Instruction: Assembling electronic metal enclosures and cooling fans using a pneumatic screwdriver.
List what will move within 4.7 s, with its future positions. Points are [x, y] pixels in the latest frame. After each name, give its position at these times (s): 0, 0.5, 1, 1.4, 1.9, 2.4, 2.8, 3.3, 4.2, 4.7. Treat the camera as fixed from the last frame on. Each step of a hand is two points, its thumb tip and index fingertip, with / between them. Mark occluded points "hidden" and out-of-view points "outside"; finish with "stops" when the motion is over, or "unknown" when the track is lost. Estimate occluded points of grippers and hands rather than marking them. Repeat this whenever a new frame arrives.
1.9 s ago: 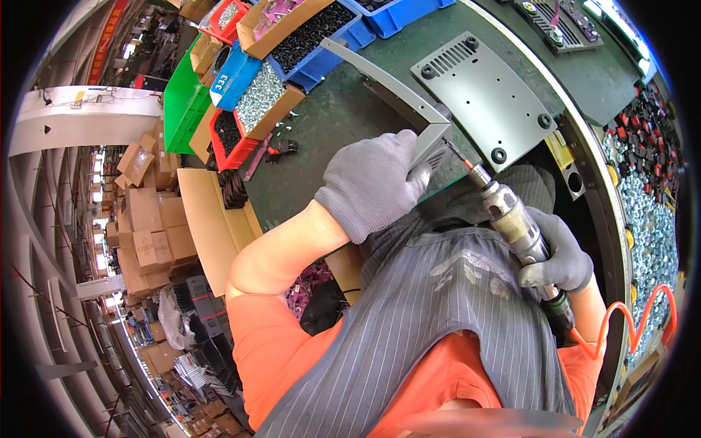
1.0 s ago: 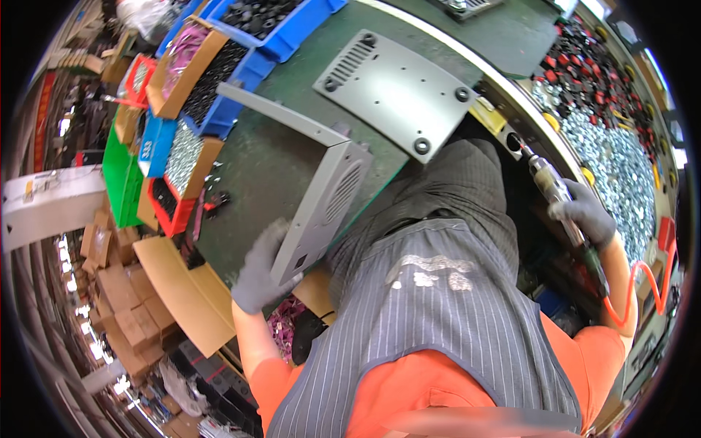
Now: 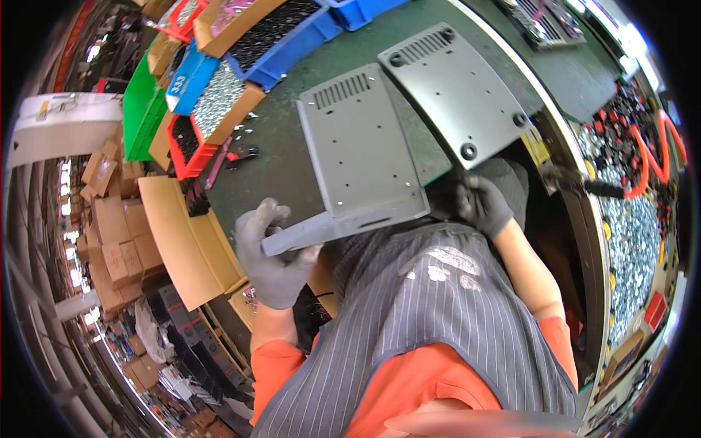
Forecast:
gray L-shaped metal enclosure: [359, 170] [353, 174] [371, 127] [372, 121] [340, 129] stops
gray L-shaped metal enclosure: [458, 94] [508, 104] [460, 78] [458, 76] [458, 76] [458, 76] [458, 76] [518, 71] [449, 72] [449, 72]
red and black rocker switch: hidden hidden hidden hidden hidden [596, 245] [571, 114] [542, 79] [551, 74] [551, 74]
red and black rocker switch: hidden hidden hidden hidden hidden hidden [462, 238] [477, 198] [507, 53] [484, 161]
left hand: [326, 234]/[282, 205] [338, 222]/[330, 214] [374, 196]/[369, 183] [371, 190]/[360, 176] [350, 234]/[353, 223] [508, 187]/[520, 202] [483, 230]/[498, 220] [536, 102]/[506, 61] unknown
right hand: [469, 178]/[461, 180] [567, 160]/[572, 138] [533, 138]/[546, 92] [605, 127]/[612, 112] [591, 126]/[593, 124] [586, 253]/[593, 218] [560, 127]/[575, 77] [538, 94]/[543, 76] [526, 110]/[557, 39] [493, 177]/[504, 130]

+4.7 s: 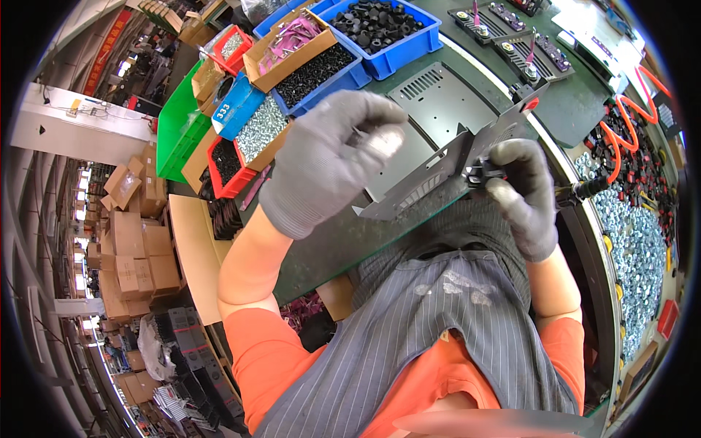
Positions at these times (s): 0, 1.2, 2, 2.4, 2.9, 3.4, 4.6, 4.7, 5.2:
pneumatic screwdriver: [576, 193] [576, 193] hidden hidden hidden hidden [569, 212] [571, 212] [573, 207]
red and black rocker switch: [482, 173] [446, 155] hidden hidden [432, 155] stops
black square cooling fan: hidden hidden hidden hidden [254, 217] [302, 149] [452, 105] stops
black square cooling fan: hidden hidden hidden hidden [262, 225] [281, 189] [400, 154] stops
handful of black screws: hidden hidden hidden hidden hidden hidden hidden [314, 89] [284, 132]
left hand: [400, 135]/[401, 114] [440, 169]/[422, 168] [264, 235]/[258, 238] [253, 197]/[241, 202] [253, 209]/[243, 211] [284, 158]/[277, 136] [320, 86]/[311, 87] [319, 88]/[313, 91] [288, 125]/[293, 119]
right hand: [489, 183]/[494, 149] [445, 165]/[463, 111] [485, 141]/[491, 111] [494, 138]/[500, 118] [498, 149]/[510, 123] [468, 158]/[472, 116] [574, 208]/[573, 198] [575, 211]/[573, 198] [572, 213]/[561, 198]

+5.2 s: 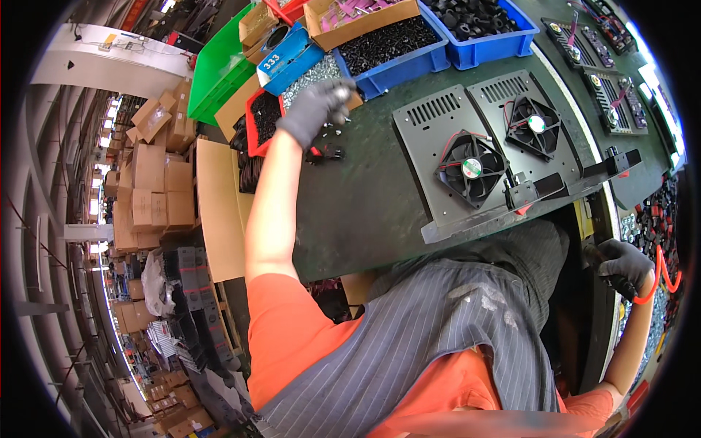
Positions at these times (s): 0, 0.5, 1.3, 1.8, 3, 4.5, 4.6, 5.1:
pneumatic screwdriver: [605, 261] [607, 263] [536, 284] [548, 306] [574, 286] [596, 269] [597, 268] [606, 264]
gray L-shaped metal enclosure: [535, 142] [535, 142] [535, 142] [535, 142] [535, 142] [550, 155] [553, 155] [568, 165]
handful of black screws: [342, 101] [344, 172] [351, 178] [351, 178] hidden hidden hidden hidden
left hand: [347, 93]/[353, 87] [355, 172]/[351, 160] [470, 234]/[490, 235] [531, 212]/[543, 222] [493, 123]/[508, 107] [550, 152]/[547, 158] [550, 151]/[547, 158] [550, 125]/[553, 128]
right hand: [604, 273]/[600, 253] [605, 270]/[598, 254] [532, 310]/[523, 276] [538, 341]/[536, 294] [565, 325]/[561, 280] [589, 307]/[581, 256] [590, 306]/[583, 256] [595, 304]/[595, 258]

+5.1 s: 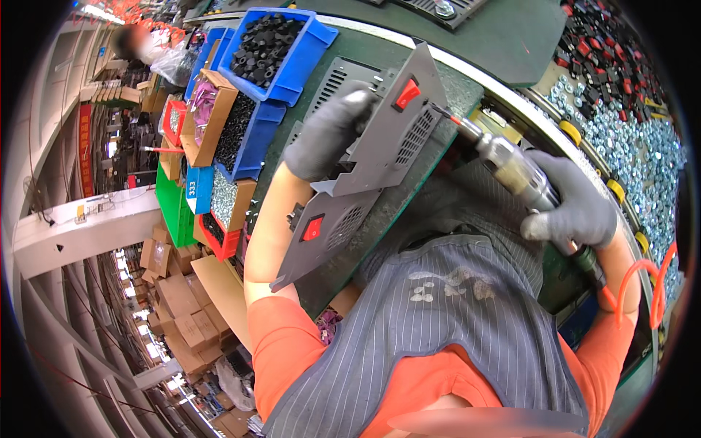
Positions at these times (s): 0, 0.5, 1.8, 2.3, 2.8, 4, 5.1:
pneumatic screwdriver: [520, 178] [457, 217] [455, 218] [456, 226] [453, 222] [521, 212] [473, 240]
gray L-shaped metal enclosure: [383, 126] [358, 150] [358, 150] [358, 150] [358, 150] [372, 133] [377, 143]
left hand: [354, 101]/[372, 93] [272, 98]/[330, 98] [271, 93]/[359, 99] [292, 127]/[362, 106] [324, 117]/[377, 117] [363, 174]/[341, 143] [347, 197]/[364, 185]
right hand: [529, 236]/[513, 175] [465, 297]/[444, 197] [465, 303]/[439, 194] [471, 298]/[432, 215] [460, 294]/[436, 193] [512, 280]/[507, 185] [475, 285]/[459, 223]

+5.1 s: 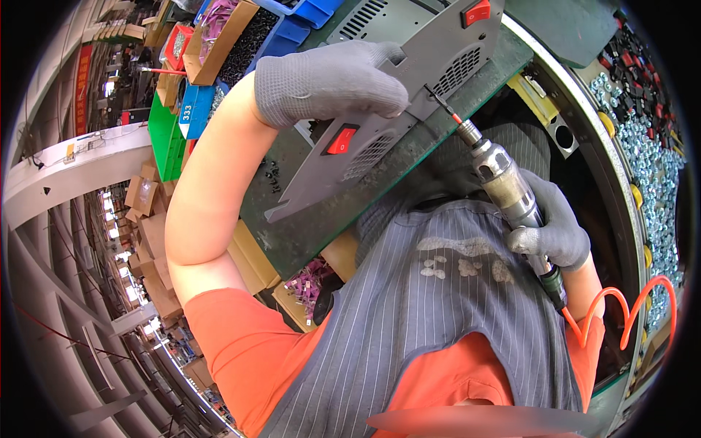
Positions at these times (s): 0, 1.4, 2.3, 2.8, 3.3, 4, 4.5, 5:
pneumatic screwdriver: [510, 197] [513, 226] [501, 187] [498, 177] [502, 188] [490, 232] [516, 220] [533, 157]
gray L-shaped metal enclosure: [433, 60] [419, 49] [419, 49] [450, 59] [418, 44] [418, 44] [418, 44] [444, 50]
left hand: [383, 115]/[406, 105] [421, 131]/[441, 115] [413, 119]/[370, 46] [424, 62]/[422, 60] [280, 163]/[270, 156] [397, 156]/[418, 153] [460, 175]/[456, 156] [455, 48]/[442, 10]
right hand: [512, 246]/[493, 178] [507, 279]/[501, 209] [494, 220]/[488, 167] [496, 203]/[485, 159] [498, 218]/[494, 171] [488, 286]/[483, 223] [512, 266]/[508, 201] [527, 181]/[521, 136]

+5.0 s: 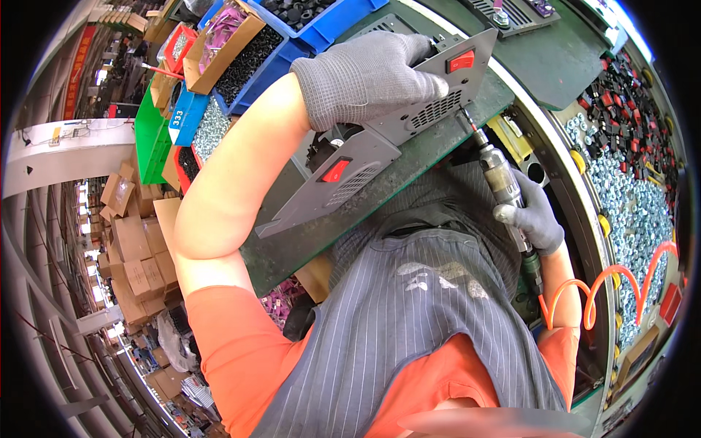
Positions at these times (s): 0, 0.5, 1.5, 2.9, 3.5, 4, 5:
pneumatic screwdriver: [505, 192] [502, 197] [440, 270] [495, 225] [479, 244] [477, 240] [476, 231]
gray L-shaped metal enclosure: [433, 90] [409, 77] stops
black square cooling fan: [326, 147] [326, 147] [326, 147] [326, 147] [318, 136] [370, 166] [361, 172]
left hand: [445, 94]/[438, 55] [282, 88]/[281, 66] [348, 230]/[356, 212] [339, 204]/[339, 189] [321, 140]/[328, 131] [362, 141]/[381, 149] [304, 109]/[300, 100]
right hand: [497, 213]/[494, 172] [503, 224]/[493, 183] [442, 314]/[436, 260] [494, 267]/[492, 224] [473, 298]/[476, 239] [462, 289]/[479, 223] [470, 282]/[472, 223]

